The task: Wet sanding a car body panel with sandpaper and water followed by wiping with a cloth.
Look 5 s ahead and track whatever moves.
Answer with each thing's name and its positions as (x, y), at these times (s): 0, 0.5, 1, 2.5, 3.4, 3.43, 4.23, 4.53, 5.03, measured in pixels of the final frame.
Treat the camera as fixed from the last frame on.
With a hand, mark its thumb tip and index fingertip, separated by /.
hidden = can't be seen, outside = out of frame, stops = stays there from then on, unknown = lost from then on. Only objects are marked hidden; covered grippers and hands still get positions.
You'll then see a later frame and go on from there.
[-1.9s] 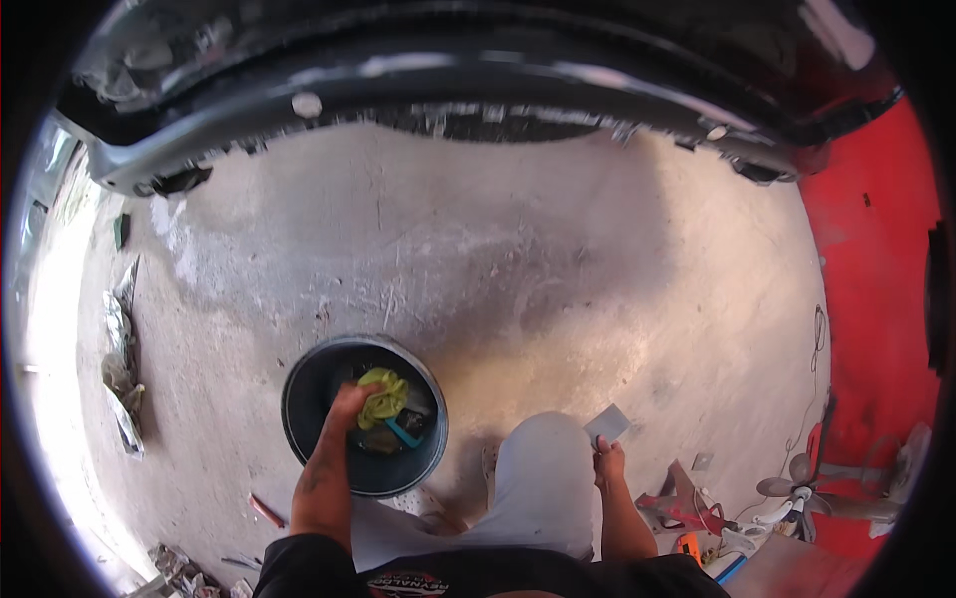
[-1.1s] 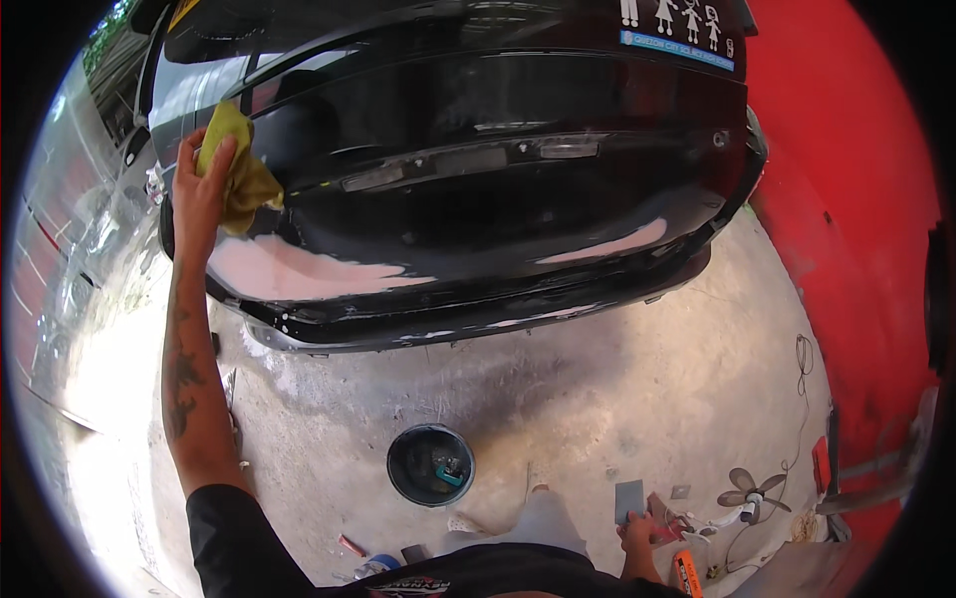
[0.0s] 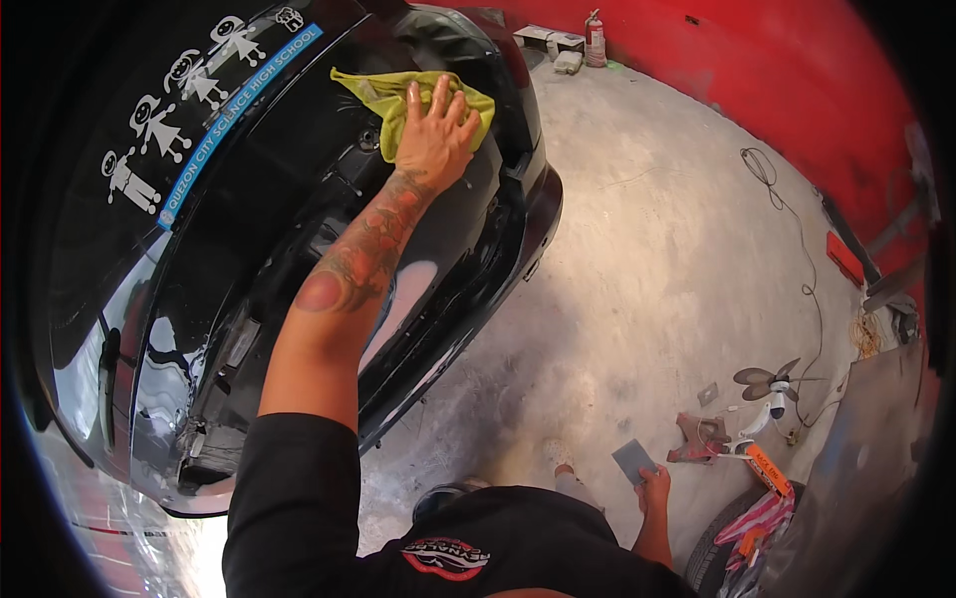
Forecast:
yellow-green cloth: (418, 108) (339, 186) (318, 294) (211, 468) (223, 380) (223, 383) (234, 342) (266, 297) (236, 366)
gray folded sandpaper: (635, 462) (575, 378) (483, 334) hidden (546, 332) (552, 329) (697, 410) (673, 407) (712, 427)
left hand: (465, 147)/(475, 109) (383, 218)/(381, 171) (323, 303)/(327, 268) (216, 450)/(197, 462) (234, 373)/(228, 349) (233, 377)/(227, 354) (248, 329)/(245, 304) (281, 280)/(287, 248) (246, 373)/(241, 345)
right hand: (641, 465)/(650, 458) (582, 379)/(582, 361) (492, 339)/(480, 303) (673, 437)/(671, 425) (563, 341)/(551, 310) (571, 338)/(560, 306) (702, 417)/(707, 396) (682, 415)/(685, 390) (718, 432)/(719, 418)

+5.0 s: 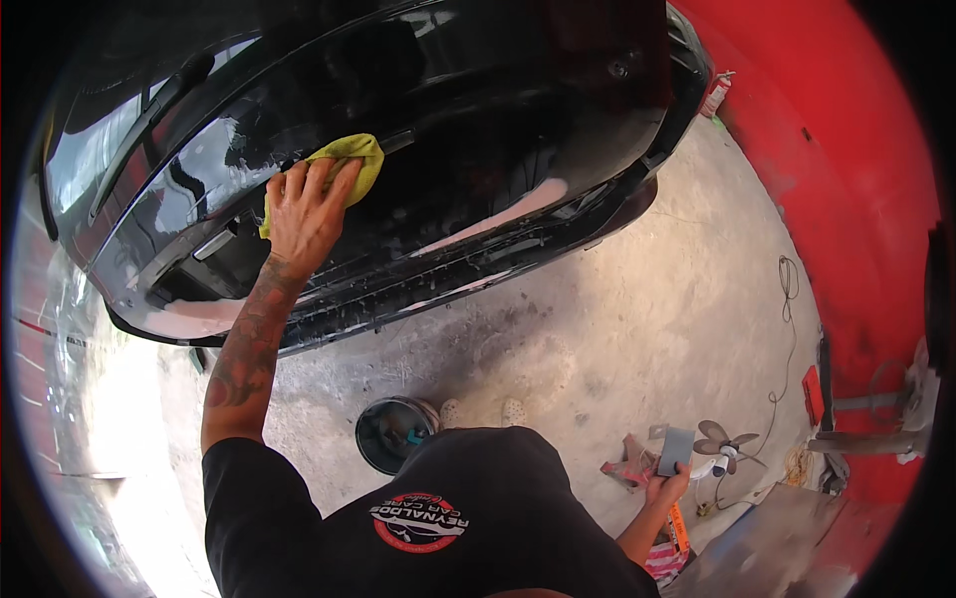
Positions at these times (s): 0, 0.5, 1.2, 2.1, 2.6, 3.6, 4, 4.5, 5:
yellow-green cloth: (335, 172) (352, 187) (216, 267) (219, 268) (220, 266) (314, 240) (359, 206) (449, 166) (490, 141)
gray folded sandpaper: (675, 451) (671, 429) (675, 412) (680, 409) (670, 405) (664, 435) (663, 438) (649, 461) (655, 454)
left hand: (338, 185)/(360, 152) (346, 195)/(356, 154) (222, 278)/(206, 245) (219, 266)/(191, 248) (227, 269)/(205, 246) (374, 200)/(346, 168) (431, 189)/(423, 151) (472, 161)/(458, 122) (537, 146)/(548, 103)
right hand: (679, 457)/(683, 447) (675, 437)/(681, 423) (680, 419)/(685, 404) (684, 416)/(689, 401) (676, 412)/(681, 396) (671, 443)/(675, 430) (667, 446)/(672, 434) (654, 467)/(661, 450) (658, 461)/(667, 443)

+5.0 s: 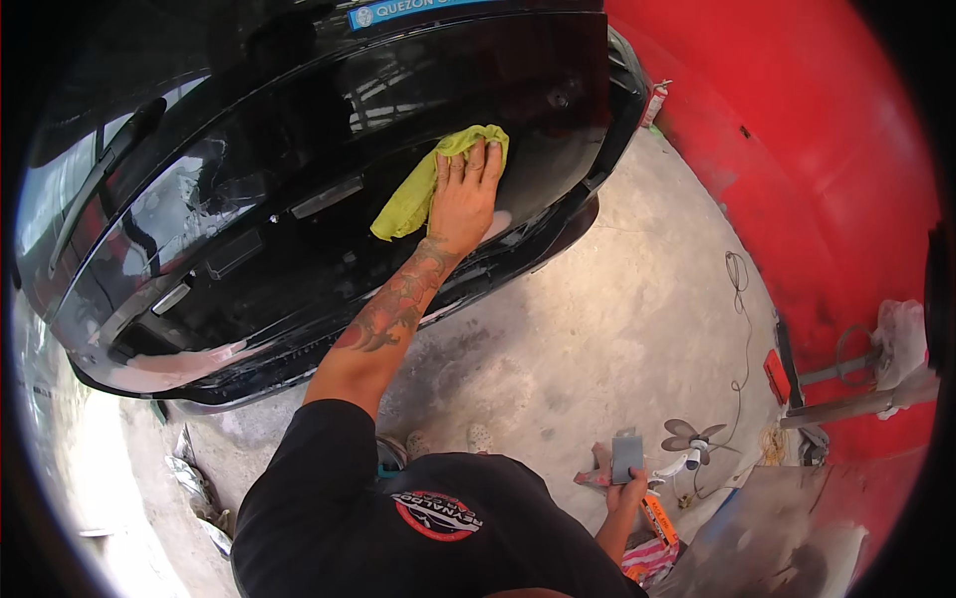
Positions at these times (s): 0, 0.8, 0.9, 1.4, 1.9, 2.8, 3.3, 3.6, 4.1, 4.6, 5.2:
yellow-green cloth: (436, 176) (304, 151) (245, 187) (125, 310) (123, 350) (308, 387) (374, 510) (379, 476) (397, 460) (344, 486) (169, 174)
gray folded sandpaper: (627, 457) (597, 412) (594, 406) (579, 406) (581, 420) (485, 394) (399, 462) (385, 458) (368, 458) (348, 457) (528, 347)
left hand: (482, 178)/(492, 135) (321, 134)/(308, 83) (257, 164)/(236, 119) (93, 285)/(68, 281) (83, 352)/(76, 357) (274, 407)/(281, 384) (347, 514)/(358, 499) (374, 469)/(368, 477) (395, 470)/(390, 472) (331, 478)/(334, 470) (191, 196)/(169, 127)
right hand: (631, 464)/(638, 446) (602, 418)/(603, 400) (600, 411)/(600, 395) (583, 408)/(580, 394) (586, 421)/(584, 410) (486, 389)/(476, 378) (400, 459)/(392, 453) (385, 456)/(380, 452) (392, 460)/(397, 456) (350, 441)/(352, 441) (544, 337)/(531, 327)

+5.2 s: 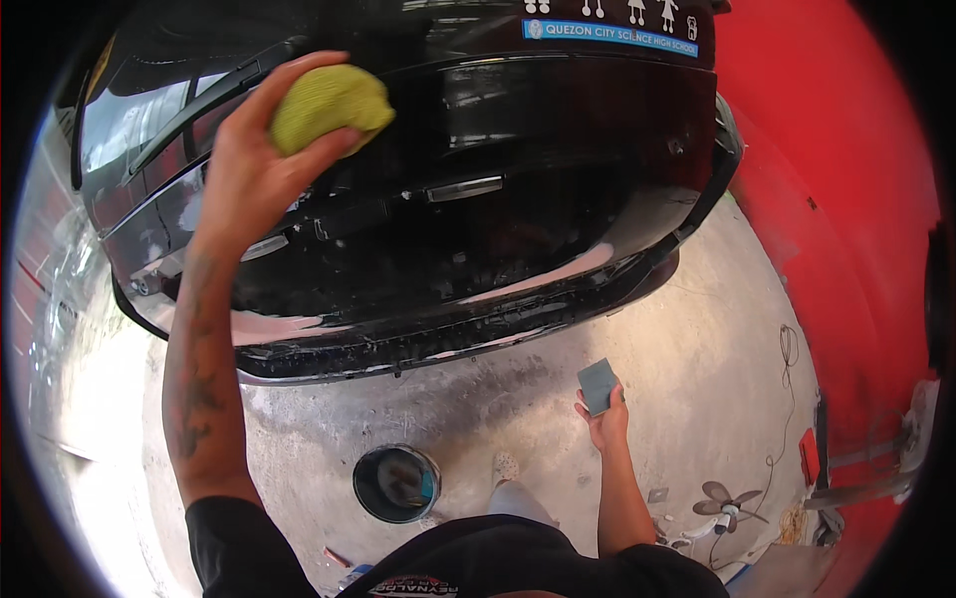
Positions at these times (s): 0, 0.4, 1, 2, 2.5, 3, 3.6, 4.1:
yellow-green cloth: (329, 111) (281, 162) (233, 167) stops
gray folded sandpaper: (599, 386) (541, 132) (464, 166) (409, 176) (449, 165) (380, 156) (305, 204) (322, 215)
left hand: (346, 140)/(342, 66) (281, 188)/(296, 138) (238, 190)/(237, 142) stops
right hand: (617, 377)/(605, 367) (513, 169)/(543, 113) (384, 185)/(418, 132) (405, 183)/(439, 131) (455, 211)/(435, 166) (391, 190)/(383, 142) (304, 221)/(290, 185) (321, 236)/(303, 204)

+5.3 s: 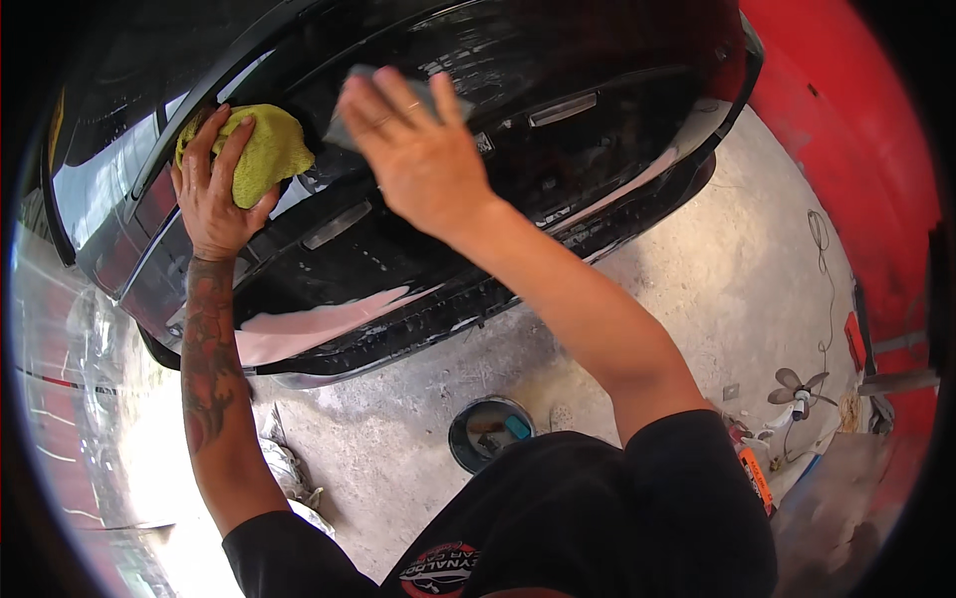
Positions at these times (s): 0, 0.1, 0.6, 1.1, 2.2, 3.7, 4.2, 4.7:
gray folded sandpaper: (391, 112) (370, 135) (450, 62) (523, 41) (410, 127) (470, 73) (443, 77) (415, 77)
right hand: (389, 130)/(370, 86) (365, 151)/(341, 114) (424, 95)/(412, 48) (485, 61)/(484, 11) (408, 154)/(392, 111) (446, 110)/(429, 64) (435, 105)/(420, 59) (412, 100)/(401, 51)

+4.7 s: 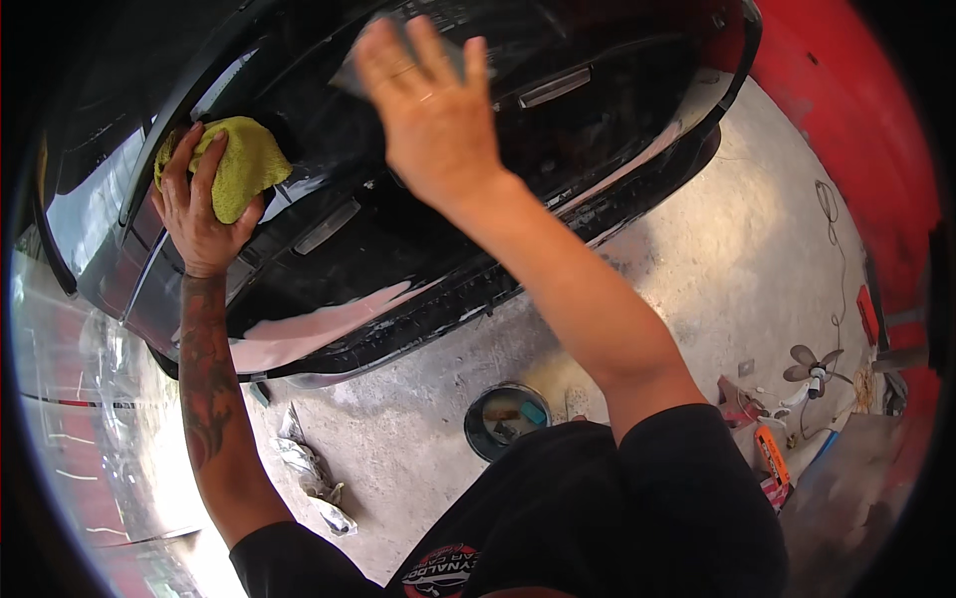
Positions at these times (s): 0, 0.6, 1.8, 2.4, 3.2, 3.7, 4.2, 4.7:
yellow-green cloth: (235, 164) (231, 170) (235, 161) (235, 168) outside outside (381, 47) outside
gray folded sandpaper: (393, 67) (330, 136) (515, 70) (626, 142) (726, 243) (729, 20) outside outside
left hand: (253, 177)/(222, 126) (254, 180)/(223, 131) (253, 176)/(222, 125) (250, 181)/(225, 132) (626, 0)/outside outside (362, 68)/(398, 8) (526, 2)/outside
right hand: (392, 91)/(375, 43) (323, 160)/(297, 124) (483, 108)/(469, 56) (628, 133)/(637, 107) (733, 251)/(735, 246) (710, 28)/(727, 8) outside outside

